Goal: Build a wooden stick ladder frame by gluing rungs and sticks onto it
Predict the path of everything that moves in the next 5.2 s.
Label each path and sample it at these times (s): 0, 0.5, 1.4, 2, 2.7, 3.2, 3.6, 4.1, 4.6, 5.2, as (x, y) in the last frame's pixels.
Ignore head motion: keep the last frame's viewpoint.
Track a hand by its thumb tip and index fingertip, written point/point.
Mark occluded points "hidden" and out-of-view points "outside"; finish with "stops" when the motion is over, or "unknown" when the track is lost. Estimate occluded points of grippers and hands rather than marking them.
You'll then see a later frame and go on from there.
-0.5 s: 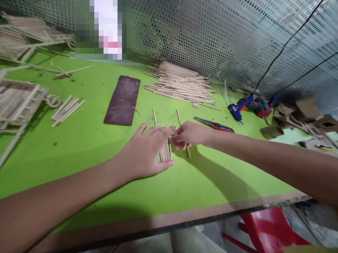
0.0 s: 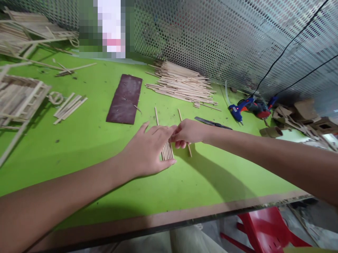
left hand: (177, 161)/(177, 129) (176, 161)/(177, 131) (173, 160)/(171, 132) (171, 162)/(173, 135) (173, 159)/(175, 135) (173, 157)/(176, 134) (173, 159)/(173, 134) (174, 160)/(172, 130) (175, 160)/(173, 132) (173, 160)/(169, 131)
right hand: (169, 145)/(174, 146) (169, 144)/(175, 146) (171, 154)/(168, 141) (172, 154)/(168, 143) (171, 154)/(169, 144) (171, 154)/(167, 144) (175, 151)/(169, 141) (180, 143)/(172, 141) (172, 154)/(167, 142) (175, 147)/(169, 141)

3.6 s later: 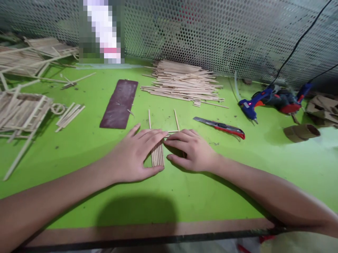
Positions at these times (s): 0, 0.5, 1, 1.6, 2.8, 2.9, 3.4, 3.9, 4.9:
short wooden stick: (162, 154) (163, 153) (163, 153) (160, 153) (155, 157) (155, 156) (153, 157) (155, 156) (152, 158)
wooden stick ladder frame: (165, 137) (165, 137) (165, 137) (163, 137) (159, 138) (160, 138) (158, 138) (159, 138) (156, 138)
left hand: (165, 165)/(168, 137) (167, 166)/(167, 134) (168, 166)/(168, 135) (166, 166)/(165, 134) (159, 168)/(163, 136) (159, 168)/(163, 137) (157, 166)/(162, 137) (158, 167)/(162, 138) (153, 165)/(161, 138)
right hand: (167, 156)/(162, 145) (172, 148)/(165, 145) (164, 160)/(160, 147) (167, 152)/(161, 145) (164, 175)/(156, 156) (164, 176)/(157, 156) (167, 167)/(161, 157) (167, 169)/(157, 154) (160, 176)/(151, 154)

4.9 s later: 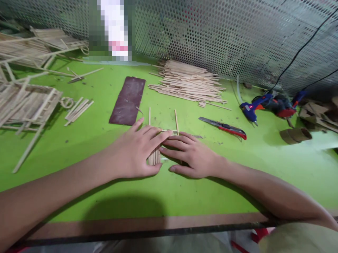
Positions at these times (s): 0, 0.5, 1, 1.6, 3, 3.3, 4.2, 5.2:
short wooden stick: (160, 155) (158, 154) (161, 152) (164, 153) (164, 147) (166, 147) (168, 158) (172, 152)
wooden stick ladder frame: (163, 136) (163, 135) (166, 134) (167, 136) (168, 130) stops
left hand: (161, 161)/(168, 135) (160, 163)/(169, 134) (161, 160)/(171, 133) (166, 165)/(173, 131) (168, 159)/(168, 128) (169, 159)/(168, 128) (168, 162)/(167, 130) (174, 159)/(172, 153)
right hand: (169, 171)/(159, 151) (172, 163)/(165, 151) (172, 160)/(167, 152) (168, 152)/(171, 155) (170, 149)/(162, 142) (172, 148)/(166, 145) (169, 158)/(175, 156) (176, 149)/(177, 156)

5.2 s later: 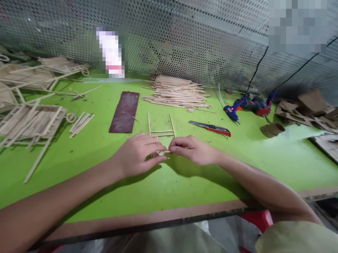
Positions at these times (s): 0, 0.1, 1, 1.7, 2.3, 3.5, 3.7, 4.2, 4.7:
short wooden stick: (166, 152) (167, 155) (168, 155) (168, 149) (169, 156) (171, 157) (171, 158) (176, 159) (178, 162)
left hand: (168, 157)/(166, 153) (169, 157)/(167, 156) (164, 154)/(161, 155) (164, 150)/(164, 150) (167, 153)/(164, 155) (167, 157)/(168, 157) (167, 156)/(168, 157) (160, 146)/(162, 151) (137, 116)/(137, 127)
right hand: (169, 149)/(171, 156) (168, 152)/(170, 159) (172, 157)/(167, 158) (174, 152)/(167, 151) (170, 156)/(170, 158) (170, 159)/(170, 162) (171, 160)/(172, 165) (176, 157)/(178, 164) (176, 160)/(181, 165)

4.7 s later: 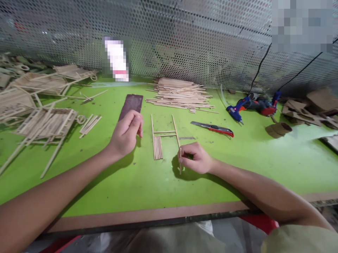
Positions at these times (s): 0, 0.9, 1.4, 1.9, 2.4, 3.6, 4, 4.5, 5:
blue hot glue gun: (236, 110) (236, 110) (236, 110) (236, 110) (236, 110) (235, 111) (237, 95) (241, 45) (234, 43)
short wooden stick: (181, 161) (177, 161) (176, 161) (175, 149) (171, 146) (172, 150) (172, 140) (186, 79) (184, 82)
left hand: (141, 116)/(141, 127) (81, 81)/(75, 90) (85, 89)/(81, 99) (168, 144)/(167, 143) (171, 151)/(169, 148) (164, 148)/(164, 151) (165, 139)/(163, 142) (179, 77)/(176, 78) (173, 82)/(172, 84)
right hand: (178, 159)/(183, 164) (175, 161)/(179, 166) (174, 162)/(178, 166) (177, 145)/(179, 149) (175, 145)/(174, 146) (240, 110)/(238, 110) (238, 100)/(244, 96) (229, 64)/(231, 57) (229, 58)/(232, 61)

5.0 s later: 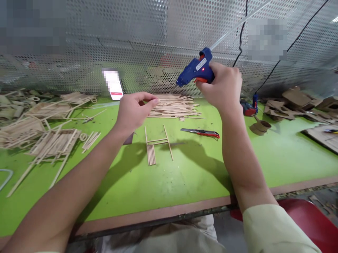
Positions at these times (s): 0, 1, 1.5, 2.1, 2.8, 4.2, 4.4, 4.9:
blue hot glue gun: (197, 70) (187, 77) (186, 76) (187, 76) (188, 75) (190, 74) stops
left hand: (157, 101)/(158, 102) (159, 103)/(159, 103) (159, 102)/(160, 102) (159, 101)/(159, 102) (157, 99)/(158, 101) (153, 96)/(153, 97) stops
right hand: (197, 79)/(201, 80) (190, 85)/(192, 84) (189, 86)/(194, 87) (190, 86)/(195, 88) (190, 86)/(196, 86) (192, 84)/(198, 86) stops

